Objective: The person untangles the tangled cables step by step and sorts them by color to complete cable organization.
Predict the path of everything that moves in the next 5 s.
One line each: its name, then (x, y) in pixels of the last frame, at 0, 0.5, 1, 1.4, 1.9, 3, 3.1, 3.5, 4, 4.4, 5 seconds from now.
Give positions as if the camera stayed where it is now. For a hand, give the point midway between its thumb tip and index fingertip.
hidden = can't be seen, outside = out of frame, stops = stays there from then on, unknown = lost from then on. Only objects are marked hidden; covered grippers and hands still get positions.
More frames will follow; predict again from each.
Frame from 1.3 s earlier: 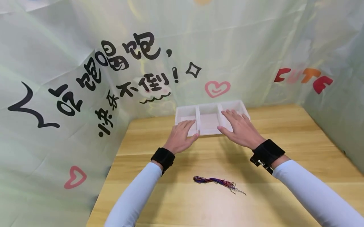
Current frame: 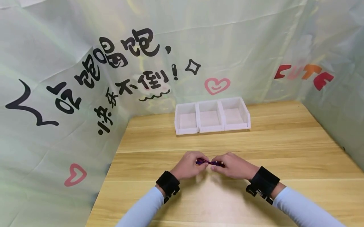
bundle of colored wires: (212, 163) (206, 147) (205, 141) (210, 143) (207, 143) (190, 137) (191, 135) (196, 134) (201, 136) (204, 137) (204, 141)
thin black wire: hidden hidden hidden hidden (218, 138) (234, 105) (234, 105) (229, 118) stops
left hand: (212, 165) (211, 141) (215, 145) (216, 148) (214, 146) (198, 140) (199, 139) (204, 136) (209, 140) (211, 142) (213, 145)
right hand: (214, 166) (212, 156) (218, 146) (221, 141) (222, 136) (246, 110) (246, 111) (243, 112) (226, 118) (213, 137) (218, 139)

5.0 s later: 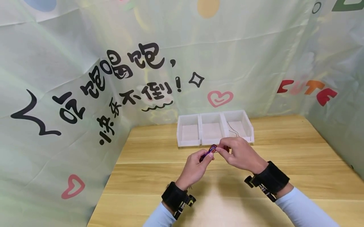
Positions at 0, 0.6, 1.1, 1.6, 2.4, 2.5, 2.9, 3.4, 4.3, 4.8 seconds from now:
bundle of colored wires: (208, 153) (197, 150) (195, 151) (193, 151) (183, 149) (184, 149) (188, 148) (191, 148) (194, 152) (191, 155)
thin blue wire: hidden (220, 143) (217, 136) (213, 150) (216, 123) (215, 123) (210, 132) (208, 128) stops
left hand: (216, 158) (205, 155) (202, 157) (200, 156) (191, 153) (192, 153) (195, 154) (197, 153) (202, 157) (196, 161)
right hand: (222, 152) (235, 145) (228, 142) (223, 153) (224, 127) (223, 127) (219, 131) (208, 133) (204, 153) (213, 142)

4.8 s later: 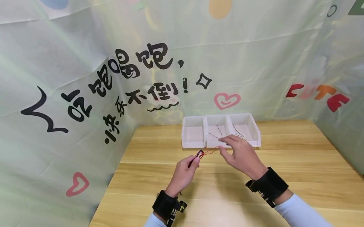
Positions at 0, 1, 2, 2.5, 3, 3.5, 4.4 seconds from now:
bundle of colored wires: (197, 157) (177, 150) (180, 150) (185, 149) (192, 150) (196, 152) (192, 152)
thin red wire: (212, 151) (202, 129) (189, 134) stops
left hand: (202, 163) (185, 157) (186, 156) (191, 155) (198, 155) (203, 157) (197, 159)
right hand: (221, 145) (215, 137) (202, 129) (201, 132) (202, 149) (206, 151) (212, 149)

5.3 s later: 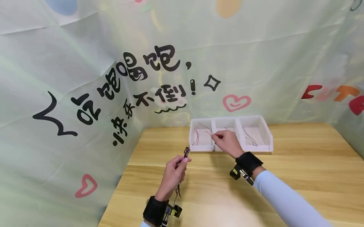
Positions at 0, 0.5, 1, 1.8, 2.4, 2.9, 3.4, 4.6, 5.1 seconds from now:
bundle of colored wires: (185, 156) (186, 156) (191, 155) (203, 165) (209, 169) (206, 169) (208, 166) (203, 164) (205, 164)
thin red wire: (207, 131) (200, 133) (204, 139) stops
thin black wire: hidden hidden hidden hidden hidden (234, 173) (234, 173) (267, 124) (265, 136)
left hand: (192, 161) (192, 161) (198, 161) (210, 170) (214, 176) (211, 175) (213, 172) (211, 165) (213, 166)
right hand: (215, 138) (205, 131) (208, 134) (210, 160) (221, 163) (227, 154) (225, 166) (267, 133) (265, 135)

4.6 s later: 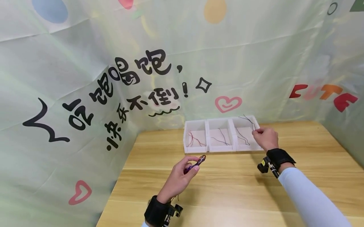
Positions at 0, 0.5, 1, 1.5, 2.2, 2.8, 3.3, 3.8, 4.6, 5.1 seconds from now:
thin black wire: (251, 123) (249, 135) stops
thin black wire: hidden hidden hidden hidden hidden (214, 152) (220, 150) (216, 158) (238, 122) (254, 124)
right hand: (258, 132) (256, 134) (248, 131) (229, 142) (214, 157) (222, 152) (226, 147) (224, 156) (253, 129) (262, 130)

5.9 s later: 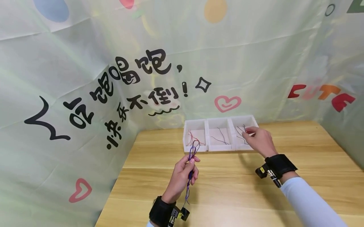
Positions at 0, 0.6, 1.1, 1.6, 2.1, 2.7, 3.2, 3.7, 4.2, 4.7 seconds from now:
bundle of colored wires: (191, 164) (197, 164) (198, 163) (193, 162) (191, 163) (179, 162) (177, 163) (180, 163) (185, 163) (188, 164)
thin red wire: hidden hidden hidden (208, 151) (208, 156) (203, 134) (197, 127) (194, 134) stops
left hand: (200, 161) (207, 165) (208, 168) (201, 169) (200, 169) (189, 165) (187, 166) (190, 166) (194, 167) (198, 168)
right hand: (247, 132) (215, 145) (211, 152) (219, 137) (219, 158) (218, 140) (204, 136) (200, 135) (197, 148) (200, 156)

